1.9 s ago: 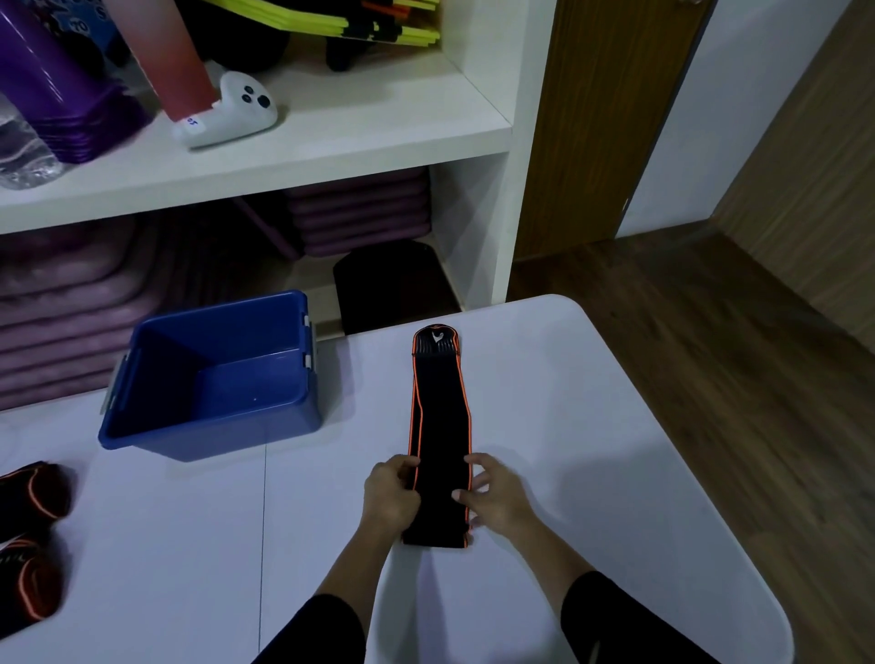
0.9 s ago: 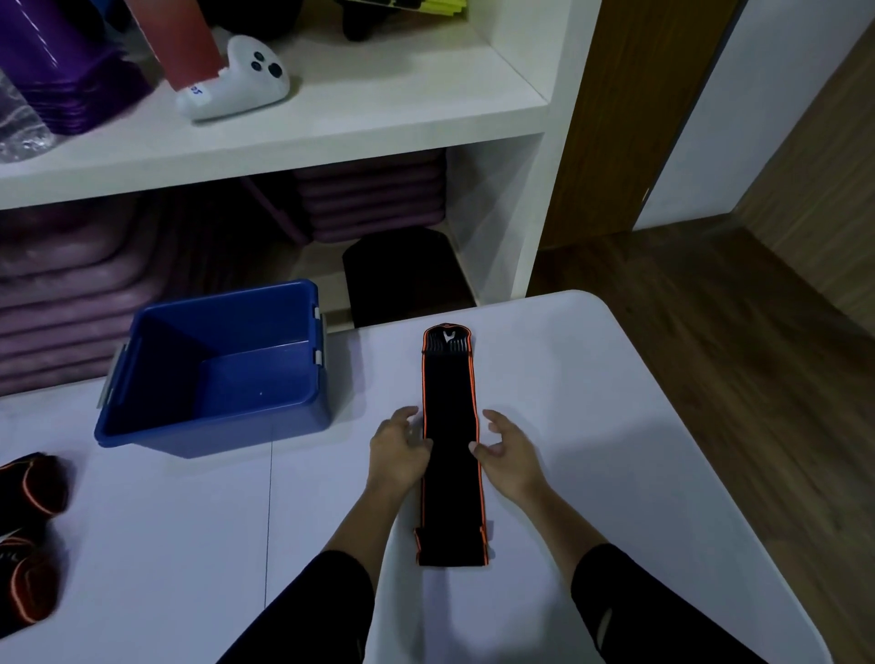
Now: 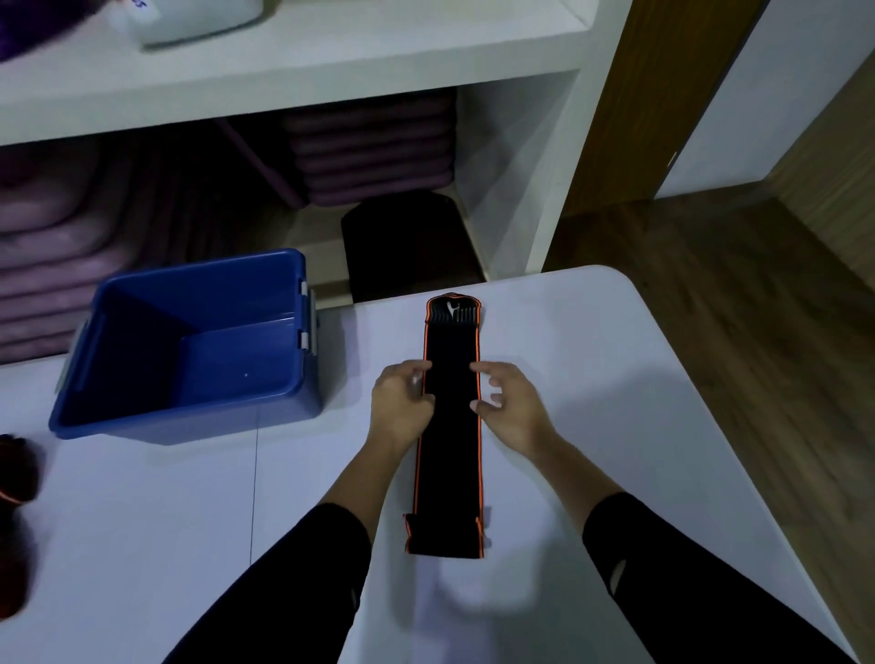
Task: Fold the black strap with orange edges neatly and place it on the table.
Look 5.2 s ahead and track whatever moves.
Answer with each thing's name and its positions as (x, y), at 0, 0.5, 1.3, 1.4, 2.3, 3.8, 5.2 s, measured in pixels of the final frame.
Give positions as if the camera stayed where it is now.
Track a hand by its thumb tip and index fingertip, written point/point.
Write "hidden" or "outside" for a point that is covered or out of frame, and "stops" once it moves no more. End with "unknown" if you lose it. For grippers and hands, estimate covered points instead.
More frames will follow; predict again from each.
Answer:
black strap with orange edges: (450, 427) (449, 438) (446, 452) (448, 453) (446, 443) (436, 440) (433, 424)
left hand: (426, 398)/(433, 366) (446, 573)/(451, 533) (444, 544)/(442, 494) (442, 538)/(441, 493) (439, 555)/(444, 522) (451, 527)/(441, 467) (421, 483)/(421, 434)
right hand: (478, 402)/(471, 367) (467, 582)/(455, 535) (470, 546)/(467, 502) (471, 542)/(467, 500) (473, 551)/(464, 509) (455, 526)/(450, 469) (462, 473)/(448, 429)

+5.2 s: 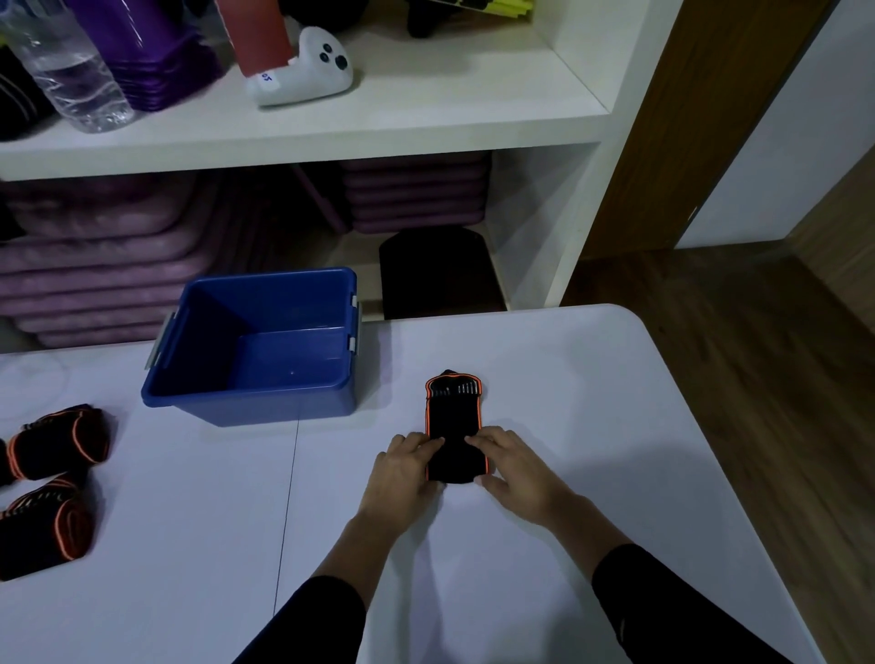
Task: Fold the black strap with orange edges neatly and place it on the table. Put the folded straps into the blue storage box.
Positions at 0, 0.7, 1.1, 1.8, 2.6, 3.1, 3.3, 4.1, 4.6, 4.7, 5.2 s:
black strap with orange edges: (454, 430) (453, 421) (453, 448) (319, 343) (212, 385) (202, 471) stops
black strap with orange edges: (45, 528) (45, 528) (45, 528) (45, 528) (45, 528) (45, 528) (45, 528) (50, 525) (64, 521) (62, 524) outside
left hand: (439, 481)/(442, 438) (433, 427)/(431, 398) (433, 449)/(437, 435) (237, 373)/(241, 355) (145, 398)/(152, 354) (106, 481)/(121, 421) (116, 476)/(119, 422) outside (10, 534)/(15, 496) (10, 535)/(13, 495) outside
right hand: (477, 474)/(466, 436) (458, 429)/(469, 391) (460, 454)/(461, 428) (338, 349)/(342, 324) (225, 380)/(232, 361) (217, 478)/(231, 455) (214, 488)/(220, 459) (16, 471)/(1, 461) (33, 542)/(40, 497) (36, 539)/(39, 501) outside

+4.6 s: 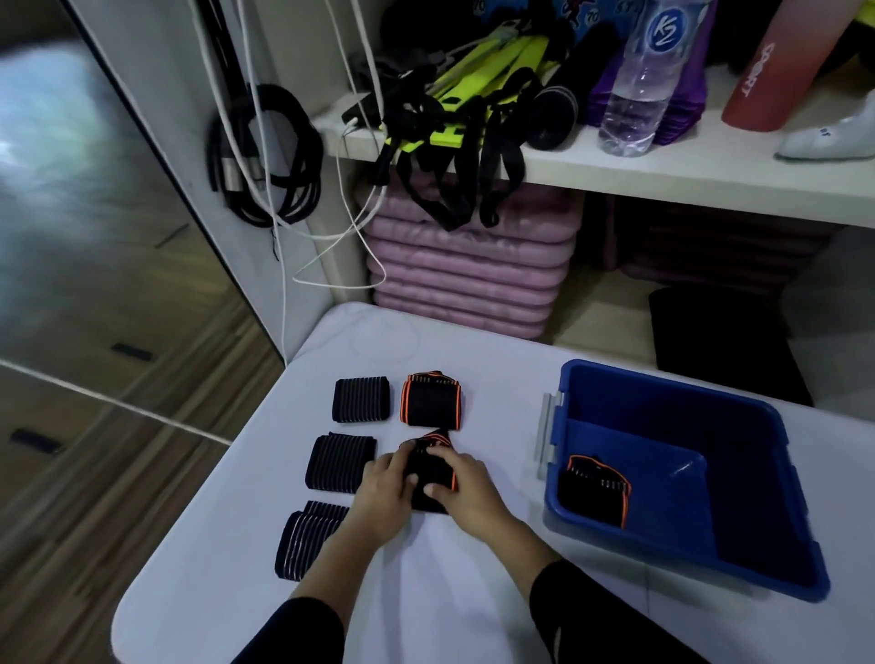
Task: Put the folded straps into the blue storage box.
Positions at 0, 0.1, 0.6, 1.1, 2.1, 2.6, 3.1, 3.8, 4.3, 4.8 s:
black strap with orange edges: (431, 474) (431, 475) (484, 402) (620, 426) (596, 431) (596, 431) (596, 431) (596, 431) hidden hidden
black strap with orange edges: (431, 400) (431, 400) (431, 400) (431, 400) (431, 400) (435, 399) (445, 395) (642, 437) (595, 465) (597, 466)
left hand: (411, 471)/(408, 437) (410, 471)/(409, 436) (467, 407)/(441, 348) (566, 433)/(558, 391) (539, 419)/(537, 388) (424, 398)/(414, 371) (436, 389)/(428, 361) (586, 433)/(583, 386) (569, 433)/(572, 388) (575, 429)/(567, 387)
right hand: (426, 485)/(428, 446) (429, 485)/(428, 450) (489, 410)/(485, 373) (628, 434)/(626, 401) (623, 409)/(621, 379) (433, 411)/(441, 367) (455, 394)/(448, 371) (656, 441)/(652, 409) (610, 462)/(604, 420) (616, 469)/(624, 407)

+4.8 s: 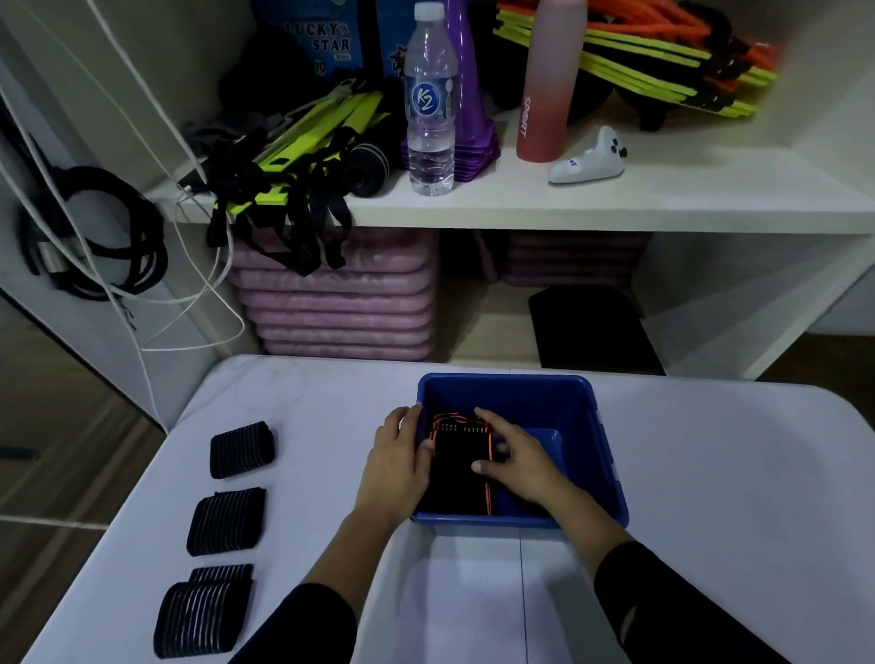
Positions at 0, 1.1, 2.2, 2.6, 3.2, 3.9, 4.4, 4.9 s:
black strap with grey stripes: (202, 612) (218, 602) (508, 451) (539, 481) (526, 494) (532, 499) stops
black strap with grey stripes: (226, 520) (226, 520) (226, 520) (226, 520) (226, 520) (233, 520) (242, 520) (277, 502)
left hand: (428, 437)/(419, 401) (186, 619)/(186, 575) (415, 480)/(418, 440) (446, 460)/(436, 412) (445, 458)/(436, 412) (200, 515)/(192, 490) (211, 521)/(213, 489) (227, 503)/(229, 467)
right hand: (473, 465)/(476, 407) (208, 620)/(234, 561) (514, 445)/(530, 418) (544, 474)/(541, 440) (529, 497)/(530, 462) (254, 520)/(271, 490) (231, 516)/(258, 477) (278, 491)/(279, 471)

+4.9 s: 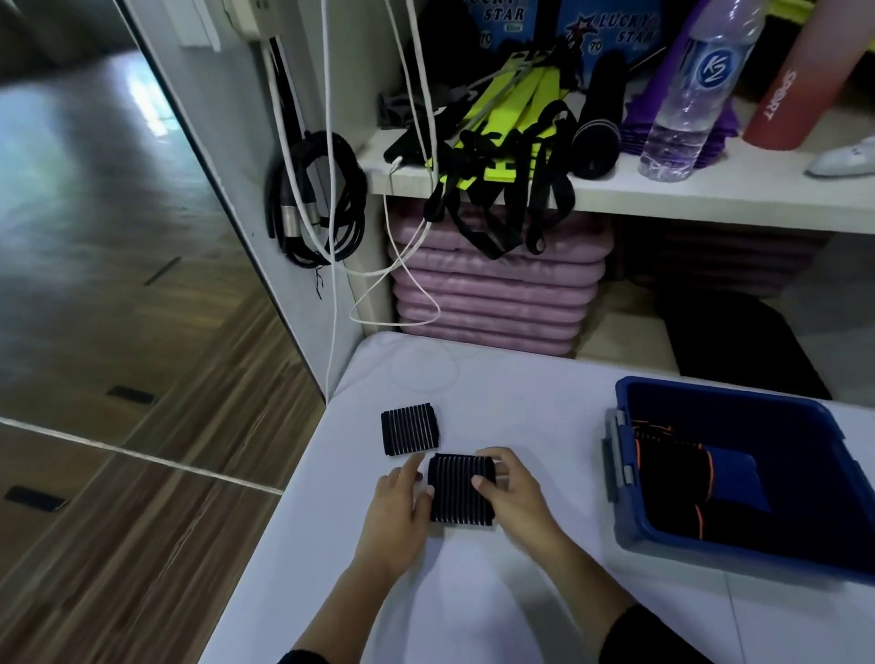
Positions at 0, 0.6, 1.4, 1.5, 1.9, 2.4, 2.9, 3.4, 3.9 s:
black strap with grey stripes: (461, 489) (781, 440) (710, 470) (714, 469) hidden hidden hidden hidden hidden
black strap with grey stripes: (409, 429) (409, 429) (409, 429) (409, 429) (409, 429) (412, 427) (412, 435) (506, 411) (765, 441)
left hand: (426, 484)/(423, 447) (671, 451)/(663, 410) (674, 460)/(663, 414) (677, 455)/(664, 411) (522, 423)/(523, 402) (393, 422)/(379, 398) (400, 444)/(393, 413) (492, 427)/(467, 382) (663, 460)/(638, 411)
right hand: (477, 479)/(475, 459) (814, 435)/(823, 407) (730, 467)/(727, 438) (738, 459)/(736, 431) (625, 377)/(617, 356) (423, 424)/(437, 397) (417, 430)/(432, 407) (517, 396)/(520, 374) (783, 430)/(784, 411)

